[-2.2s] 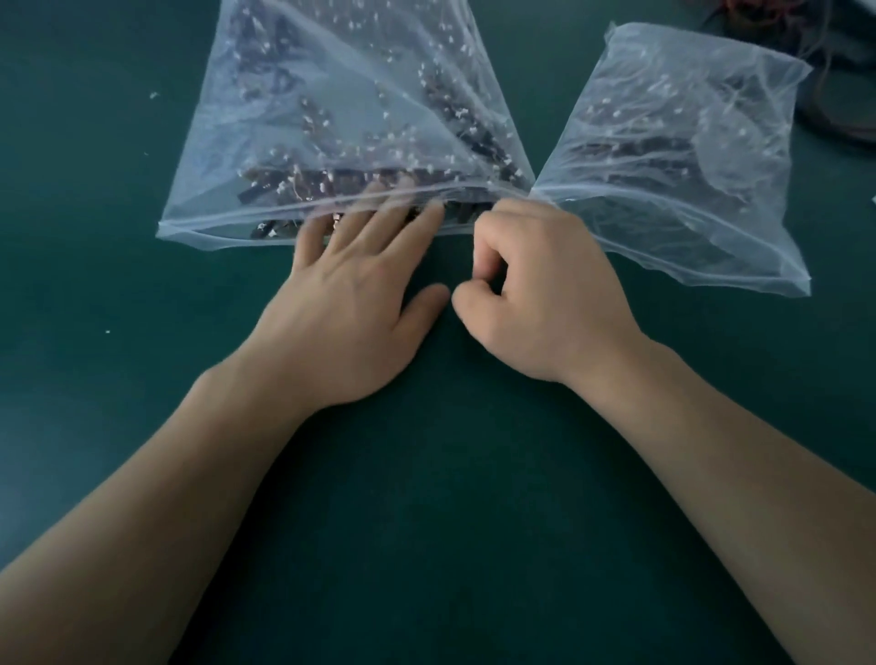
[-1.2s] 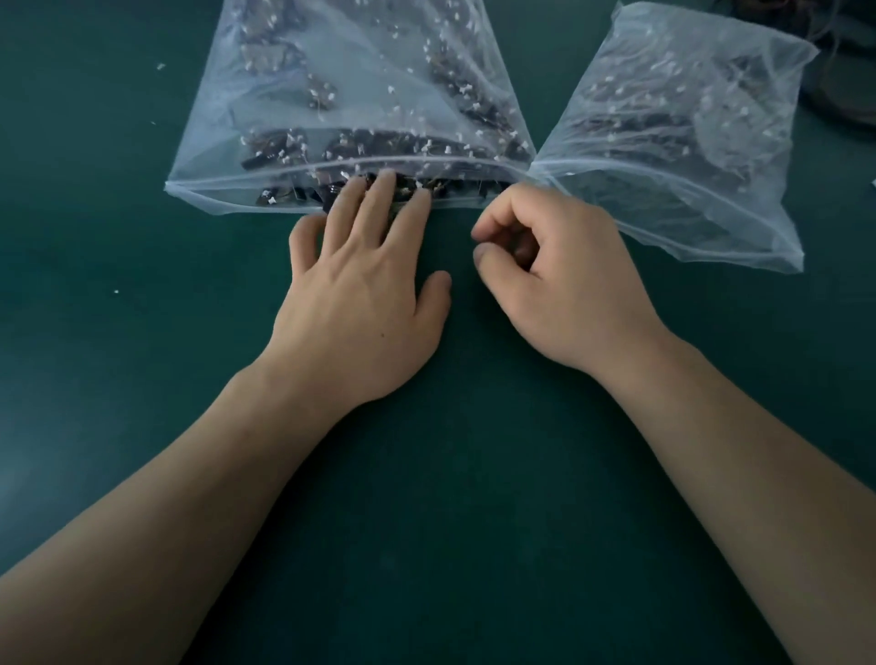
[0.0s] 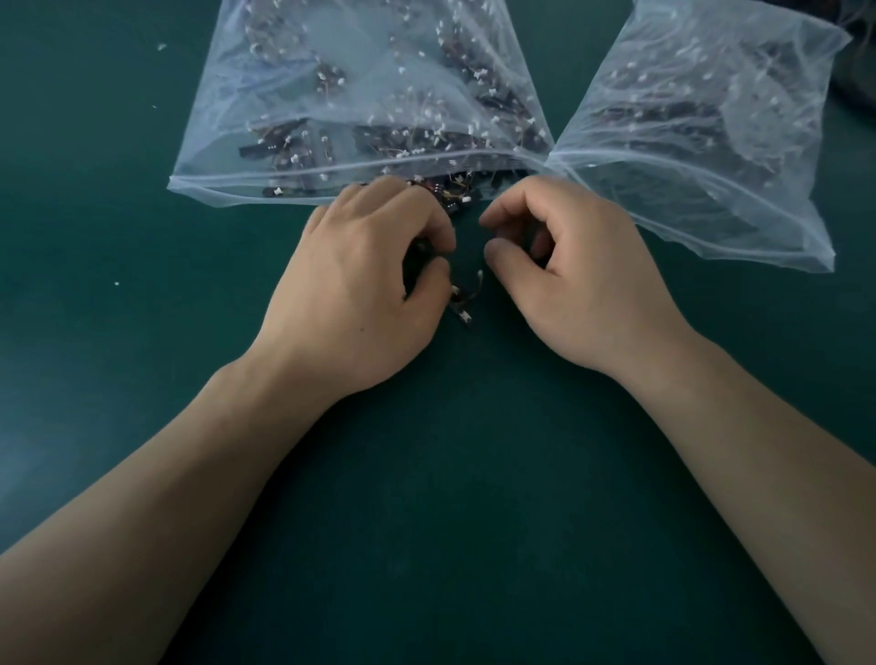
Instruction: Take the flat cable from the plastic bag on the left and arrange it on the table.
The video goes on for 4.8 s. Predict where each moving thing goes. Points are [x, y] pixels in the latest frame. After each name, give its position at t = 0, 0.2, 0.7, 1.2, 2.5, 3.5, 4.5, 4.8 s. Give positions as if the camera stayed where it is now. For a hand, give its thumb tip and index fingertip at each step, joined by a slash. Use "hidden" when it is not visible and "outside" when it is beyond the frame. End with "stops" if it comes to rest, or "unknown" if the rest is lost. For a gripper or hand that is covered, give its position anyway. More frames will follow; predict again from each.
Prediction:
black flat cable with orange wire: hidden hidden hidden [405, 297] [410, 301] [402, 314] [412, 337] [406, 333]
black flat cable with orange wire: [461, 310] [462, 313] hidden hidden [529, 309] [480, 331] stops
black flat cable with orange wire: hidden [441, 286] [464, 286] [467, 297] [479, 286] [479, 286] [482, 284] [491, 283]
left hand: [426, 261]/[440, 244] [373, 238]/[418, 209] [360, 267]/[432, 279] [375, 248]/[395, 260] [391, 285]/[413, 288] [383, 317]/[422, 296] [406, 301]/[430, 296] [416, 251]/[393, 280]
right hand: [495, 240]/[483, 222] [501, 240]/[487, 198] [476, 263]/[478, 248] [489, 320]/[499, 308] [550, 292]/[550, 299] [503, 316]/[497, 311] [512, 271]/[484, 280] [514, 281]/[474, 275]

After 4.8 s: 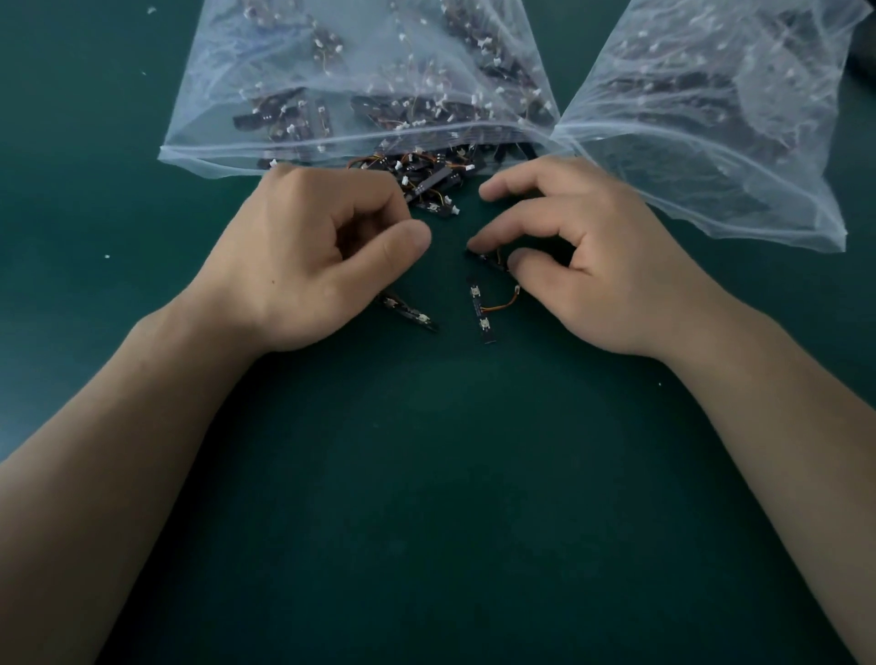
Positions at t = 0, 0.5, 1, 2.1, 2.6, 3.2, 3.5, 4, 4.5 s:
black flat cable with orange wire: [407, 310] [418, 314] [402, 307] [379, 362] stops
black flat cable with orange wire: [480, 311] [480, 311] [480, 311] [450, 318] [453, 321] [442, 343] [443, 343] [443, 351] [437, 353]
black flat cable with orange wire: [494, 261] [497, 276] [510, 293] [478, 299] [480, 329] [486, 346] [483, 348] [498, 360] [498, 363]
left hand: [418, 225]/[393, 255] [420, 297]/[431, 277] [424, 304]/[441, 275] [472, 329]/[451, 307] [473, 329]/[453, 308] [465, 293]/[447, 305] [449, 297]/[445, 312] [415, 317]/[451, 319] [385, 276]/[433, 295]
right hand: [517, 260]/[477, 252] [491, 283]/[509, 278] [511, 283]/[514, 268] [480, 288]/[501, 289] [491, 326]/[499, 325] [494, 310]/[507, 319] [488, 322]/[496, 316] [498, 332]/[501, 333] [499, 309]/[467, 289]

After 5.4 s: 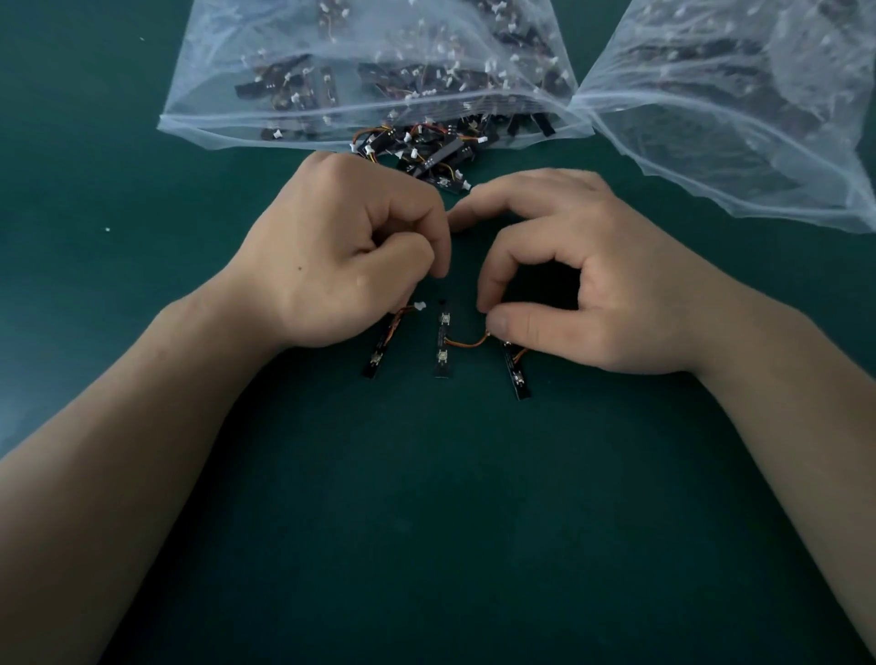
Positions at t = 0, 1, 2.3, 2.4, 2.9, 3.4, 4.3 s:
black flat cable with orange wire: [513, 363] [506, 339] [498, 331] stops
black flat cable with orange wire: hidden hidden [452, 200] [452, 201] [473, 206] [516, 161] [522, 194]
black flat cable with orange wire: hidden hidden hidden hidden [413, 221] [417, 249] [430, 239]
left hand: [402, 249]/[441, 273] [399, 306]/[450, 293] [387, 192]/[432, 158] [368, 196]/[424, 170] [373, 208]/[437, 189] [390, 221]/[444, 211] [400, 223]/[446, 212]
right hand: [488, 325]/[489, 319] [504, 308]/[496, 300] [504, 211]/[488, 191] [496, 220]/[483, 197] [515, 197]/[516, 202] [558, 164]/[561, 153] [560, 164]/[552, 189]

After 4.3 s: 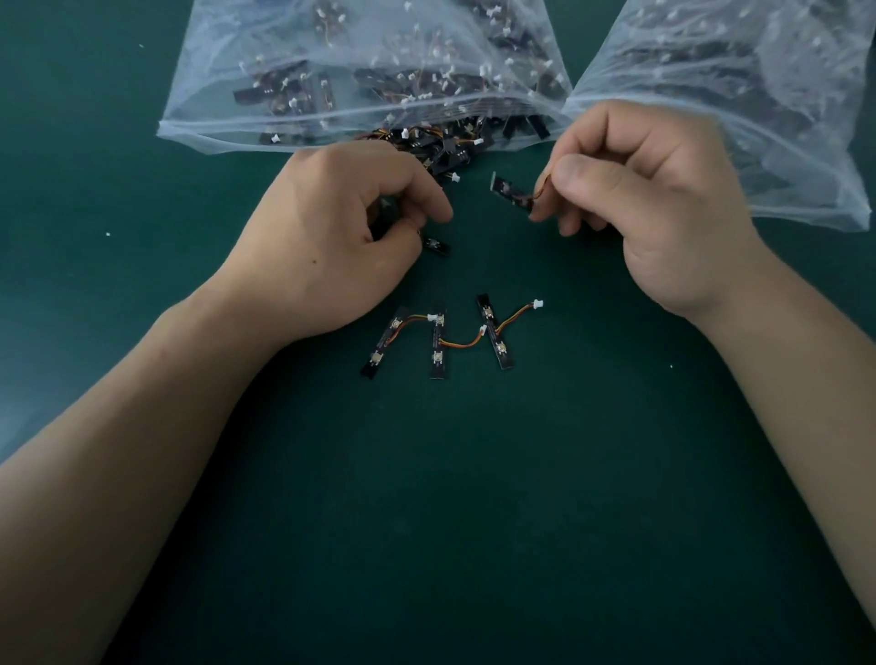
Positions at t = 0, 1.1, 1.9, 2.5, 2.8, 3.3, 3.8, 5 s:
black flat cable with orange wire: [517, 196] [523, 273] [528, 272] [534, 312] [535, 320] stops
black flat cable with orange wire: [427, 241] [399, 252] hidden hidden hidden [400, 237] [402, 244] hidden
left hand: [397, 225]/[442, 214] [372, 217]/[435, 195] [510, 337]/[505, 297] [511, 338]/[502, 321] [511, 337]/[505, 320] [375, 164]/[390, 178] [370, 201]/[413, 203] [406, 229]/[331, 241]
right hand: [554, 166]/[547, 190] [542, 216]/[547, 234] [524, 255]/[513, 242] [517, 278]/[520, 275] [518, 287]/[526, 285] [522, 248]/[520, 245] [520, 249]/[516, 248] [509, 218]/[517, 240]

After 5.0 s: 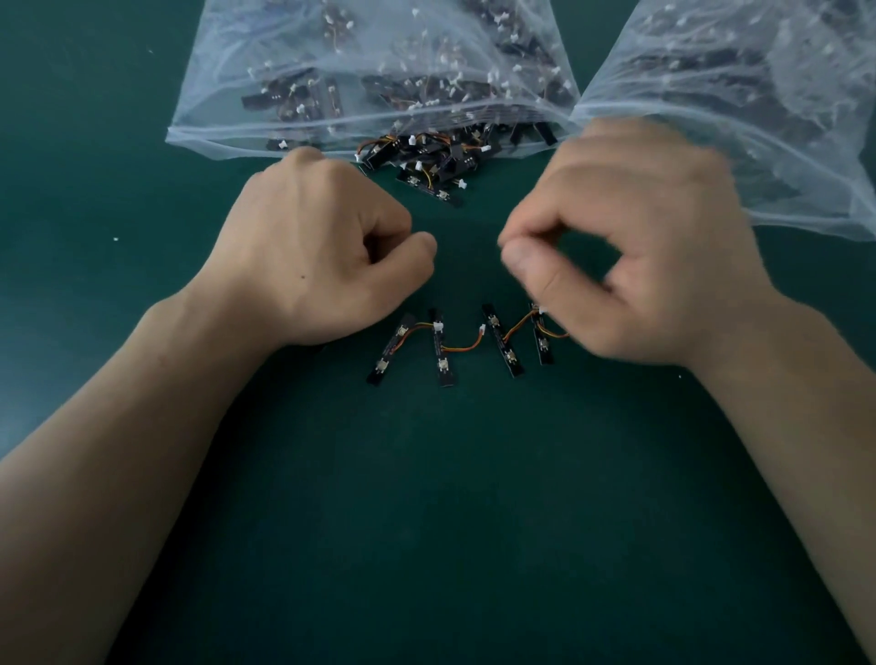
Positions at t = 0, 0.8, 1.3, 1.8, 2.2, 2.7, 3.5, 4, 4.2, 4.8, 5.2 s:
black flat cable with orange wire: [391, 348] [394, 341] [401, 345] [397, 354] [397, 354] [397, 354] [397, 354] [398, 361] [398, 358] [395, 365] [390, 370]
left hand: [412, 235]/[336, 247] [414, 178]/[366, 243] [421, 182]/[366, 241] [421, 187]/[407, 239] [360, 289]/[406, 297] [426, 257]/[341, 267] [404, 155]/[362, 298] [428, 178]/[411, 298] [410, 235]/[412, 289] [398, 324]/[404, 323] [428, 344]/[423, 318]
right hand: [515, 225]/[523, 247] [388, 352]/[415, 317] [381, 370]/[418, 322] [474, 358]/[471, 296] [486, 381]/[471, 301] [536, 284]/[541, 292] [526, 273]/[536, 283] [528, 274]/[534, 281] [528, 270]/[531, 277] [546, 277]/[525, 282] [546, 275]/[530, 280]

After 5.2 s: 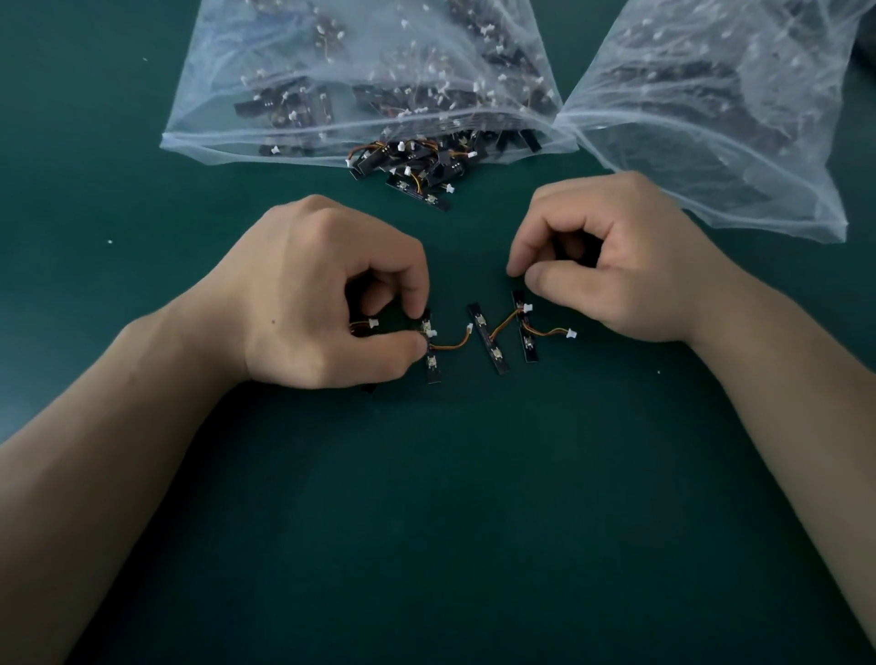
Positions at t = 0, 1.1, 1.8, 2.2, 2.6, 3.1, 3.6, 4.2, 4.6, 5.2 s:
black flat cable with orange wire: [342, 332] [342, 332] [333, 337] [329, 339] [334, 338] [341, 336] [339, 354] stops
left hand: [417, 342]/[412, 317] [326, 264]/[381, 284] [353, 319]/[353, 319] [324, 300]/[345, 312] [351, 326]/[353, 313] [346, 276]/[354, 290] [343, 314]/[323, 318] [372, 234]/[366, 275] [385, 203]/[379, 268] [400, 189]/[406, 184]
right hand: [530, 276]/[515, 280] [529, 274]/[516, 274] [528, 276]/[516, 277] [528, 278]/[514, 277] [529, 279]/[515, 278] [531, 278]/[516, 279] [529, 280]/[515, 279] [528, 281]/[517, 284] [523, 279]/[517, 286] [452, 180]/[496, 158]

